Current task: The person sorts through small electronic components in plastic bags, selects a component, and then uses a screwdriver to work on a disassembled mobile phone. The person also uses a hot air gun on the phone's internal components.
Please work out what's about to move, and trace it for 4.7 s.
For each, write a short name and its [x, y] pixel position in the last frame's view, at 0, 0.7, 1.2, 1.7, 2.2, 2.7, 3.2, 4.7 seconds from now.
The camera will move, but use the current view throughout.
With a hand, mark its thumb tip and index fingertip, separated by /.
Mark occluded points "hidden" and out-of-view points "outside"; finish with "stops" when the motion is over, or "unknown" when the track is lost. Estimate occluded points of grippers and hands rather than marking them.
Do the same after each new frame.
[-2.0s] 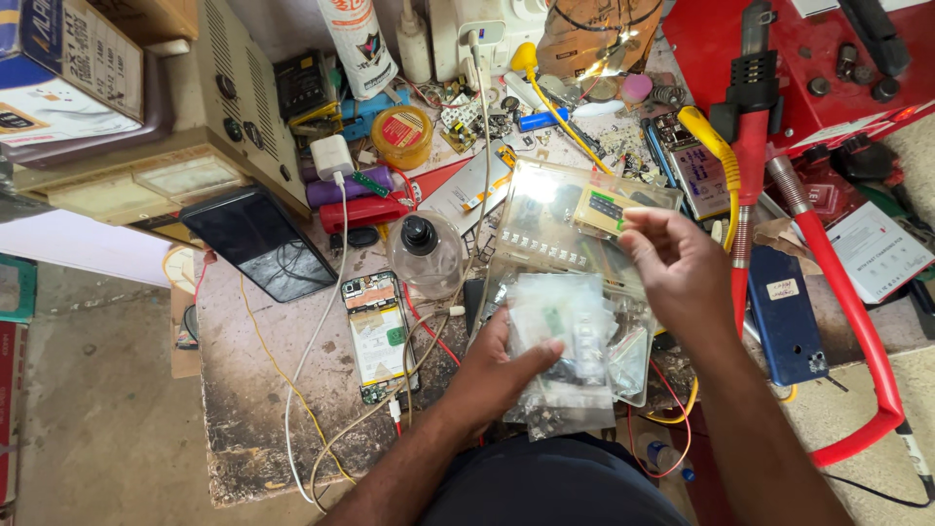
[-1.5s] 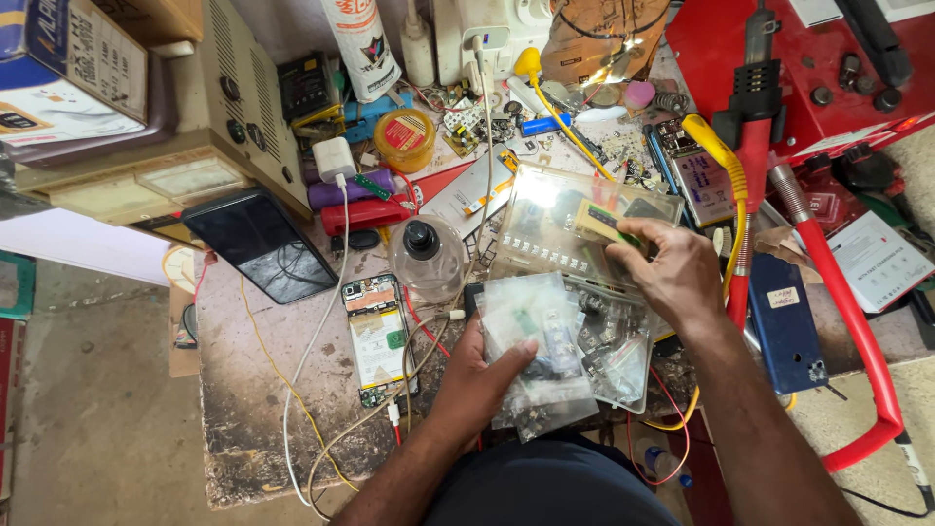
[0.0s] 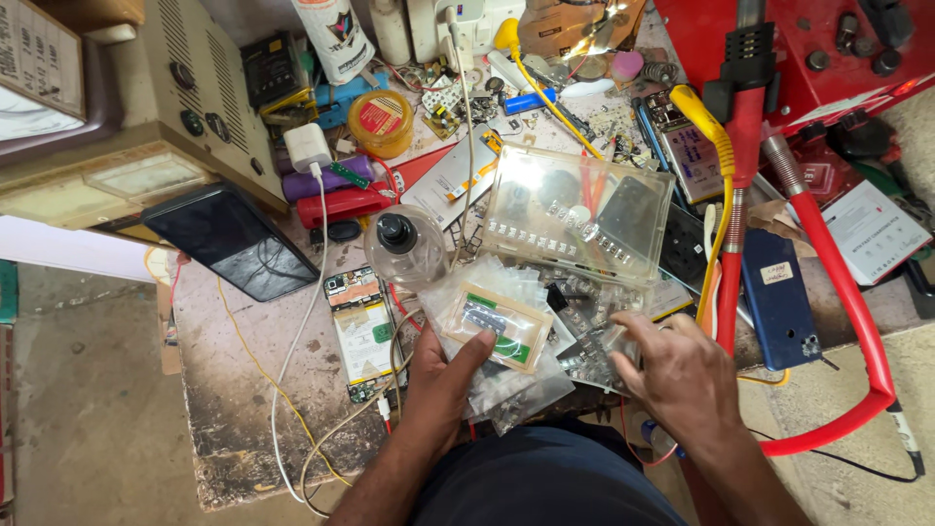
bunch of clear component bags: [504, 355] [510, 354] [521, 351] [540, 345] [539, 348] [539, 346] [536, 350] [444, 398]
tan and green component card packet: [500, 324] [505, 320] [519, 323] [545, 319] [547, 318] [544, 321] [542, 323] [435, 365]
small clear zip bag: [624, 343] [624, 308] [617, 302] [633, 324] [599, 339] [607, 323] [635, 330] [586, 310]
left hand: [486, 335]/[480, 306] [495, 330]/[487, 294] [512, 333]/[497, 297] [538, 332]/[514, 279] [552, 341]/[524, 285] [549, 345]/[518, 284] [542, 339]/[515, 284] [441, 385]/[417, 334]
right hand: [616, 357]/[622, 318] [645, 316]/[651, 289] [624, 329]/[638, 276] [601, 341]/[620, 293] [574, 375]/[595, 281] [594, 331]/[602, 277] [603, 351]/[622, 281] [575, 306]/[580, 283]

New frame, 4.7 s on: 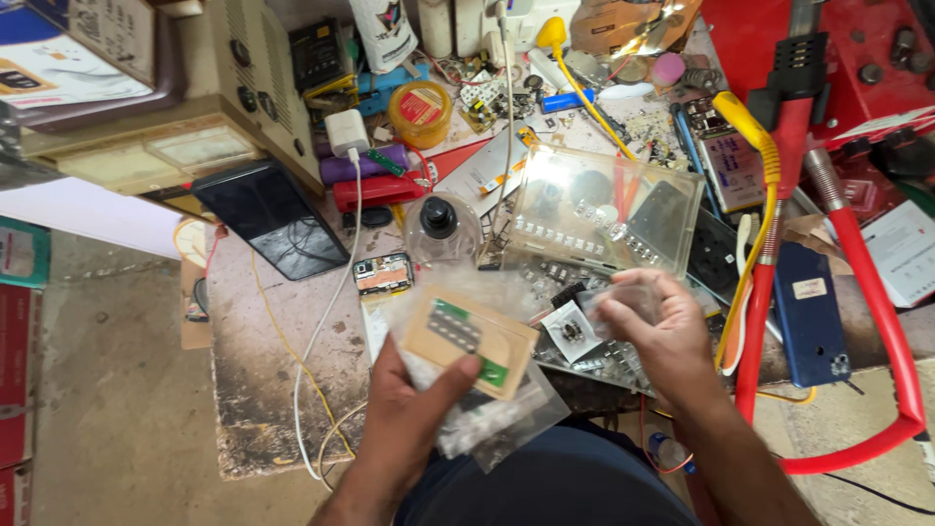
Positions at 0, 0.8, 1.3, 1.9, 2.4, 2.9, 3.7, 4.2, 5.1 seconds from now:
bunch of clear component bags: [475, 377] [533, 374] [533, 358] [530, 341] [463, 349] [461, 354] [556, 328] [587, 310] [611, 319]
tan and green component card packet: [467, 343] [514, 334] [512, 327] [504, 318] [432, 309] [431, 307] [538, 291] [578, 308] [582, 315]
small clear zip bag: [619, 304] [630, 123] [619, 142] [630, 167] stops
small white component packet: [571, 332] [571, 332] [571, 332] [571, 332] [605, 326] hidden hidden hidden hidden
left hand: [473, 362]/[450, 313] [520, 355]/[504, 308] [520, 341]/[502, 301] [514, 338]/[485, 291] [439, 331]/[423, 284] [436, 330]/[420, 286] [546, 320]/[520, 283] [562, 322]/[516, 265] [610, 359]/[596, 275]
right hand: [607, 299]/[613, 277] [627, 129]/[641, 111] [632, 146]/[638, 124] [624, 247]/[628, 230] [614, 321]/[629, 306] [562, 338]/[570, 338] [649, 305]/[629, 276] [597, 340]/[594, 282] [590, 253]/[597, 225]

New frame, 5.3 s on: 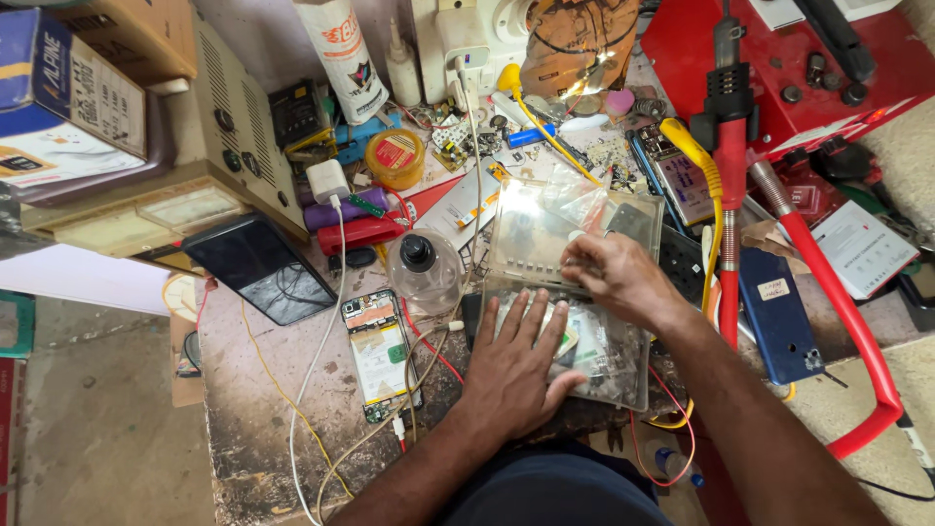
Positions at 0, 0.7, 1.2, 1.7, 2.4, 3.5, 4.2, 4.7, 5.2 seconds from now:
bunch of clear component bags: [579, 345] [552, 351] [569, 347] [584, 372] [584, 372] [584, 372] hidden hidden hidden
tan and green component card packet: [560, 340] [547, 341] [547, 338] [526, 349] [526, 349] [526, 349] [608, 341] outside hidden
small clear zip bag: [583, 207] [583, 207] [585, 204] [595, 223] [637, 272] [657, 402] hidden hidden hidden
clear plastic hinged box: [570, 295] [570, 295] [570, 295] [573, 296] [578, 295] [590, 364] [604, 369] outside hidden
strip of silver connectors: [535, 269] [548, 288] [559, 303] [559, 303] [559, 303] hidden hidden hidden hidden
left hand: [583, 377]/[558, 302] [558, 362]/[536, 307] [575, 356]/[531, 283] [510, 226]/[489, 227] [502, 225]/[504, 222] [475, 329]/[504, 311] [524, 393]/[491, 332] [760, 376]/[791, 307] unknown
right hand: [565, 271]/[569, 263] [562, 313]/[560, 291] [581, 220]/[616, 193] [591, 219]/[599, 209] [645, 264]/[632, 247] [603, 382]/[625, 376] [686, 413]/[694, 393] outside outside

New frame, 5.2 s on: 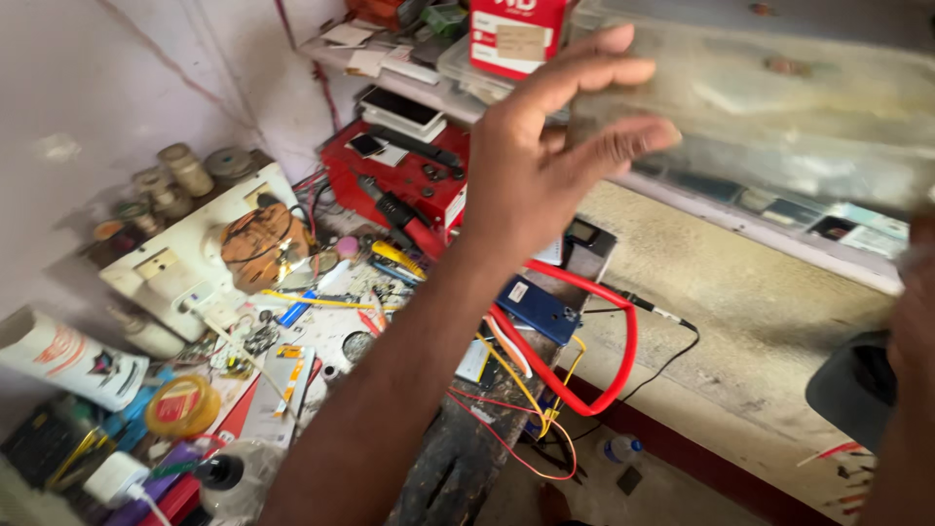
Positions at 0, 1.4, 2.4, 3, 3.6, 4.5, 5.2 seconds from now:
small clear zip bag: hidden hidden [459, 378] [410, 445] [379, 459] [389, 487] [379, 457]
clear plastic hinged box: [760, 117] outside hidden hidden hidden hidden hidden
left hand: [646, 140]/[640, 75] outside [416, 417]/[404, 398] [401, 468]/[387, 442] [384, 475]/[360, 455] [393, 485]/[383, 484] [366, 470]/[366, 460]
right hand: [919, 233]/[927, 178] [894, 42]/outside [456, 386]/[445, 345] [416, 437]/[412, 413] [399, 442]/[382, 416] [411, 464]/[399, 453] [414, 429]/[397, 437]

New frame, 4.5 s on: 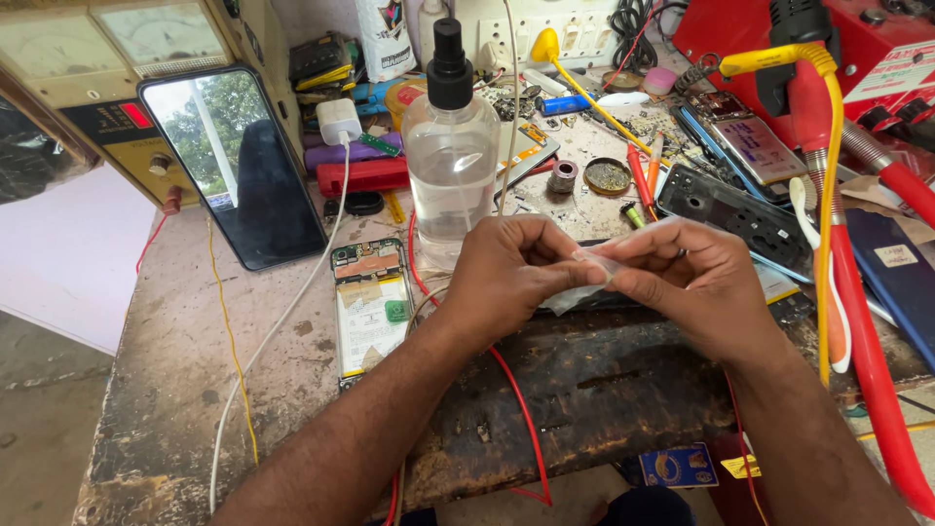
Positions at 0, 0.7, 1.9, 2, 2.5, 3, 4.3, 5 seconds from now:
small clear zip bag: [581, 278] [594, 239] [616, 214] [615, 217] [619, 236] [614, 247] [586, 224] [592, 249]
left hand: [599, 272]/[580, 267] [578, 233]/[576, 232] [583, 237]/[584, 204] [584, 236]/[584, 204] [591, 252]/[589, 210] [600, 259]/[594, 219] [572, 237]/[565, 184] [593, 234]/[586, 229]
right hand: [624, 279]/[622, 254] [664, 243]/[635, 236] [654, 235]/[635, 229] [655, 233]/[636, 237] [639, 247]/[626, 235] [632, 254]/[618, 251] [639, 260]/[639, 227] [611, 235]/[607, 226]

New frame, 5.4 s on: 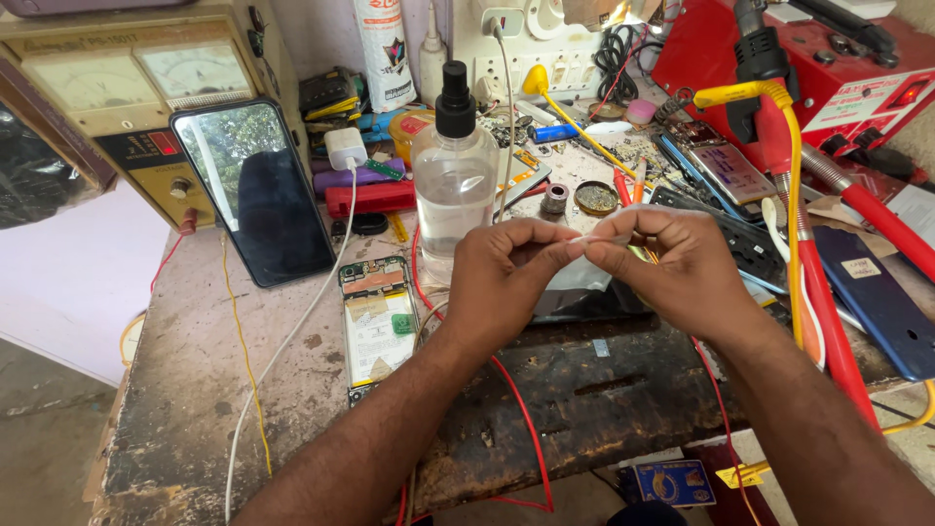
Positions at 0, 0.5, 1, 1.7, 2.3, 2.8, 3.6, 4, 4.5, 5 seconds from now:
small clear zip bag: [581, 269] [595, 225] [575, 250] stops
tiny silver component: [600, 348] [600, 348] [600, 348] [600, 348] [600, 348] [600, 348] [600, 348] [600, 348] [600, 348] [581, 397]
left hand: [576, 249]/[574, 243] [562, 234]/[556, 205] [550, 236]/[554, 218] [569, 262]/[577, 244] [545, 335]/[551, 309] [542, 301]/[524, 248] [573, 299]/[543, 215] [548, 302]/[542, 225] [551, 321]/[563, 265] [557, 343]/[569, 319]
right hand: [595, 253]/[595, 244] [621, 209]/[617, 205] [650, 369]/[656, 358] [609, 300]/[615, 272] [565, 336]/[574, 323] [607, 326]/[627, 287] [580, 310]/[610, 253] [611, 307]/[608, 266] [603, 343]/[598, 330] [577, 412]/[578, 391]

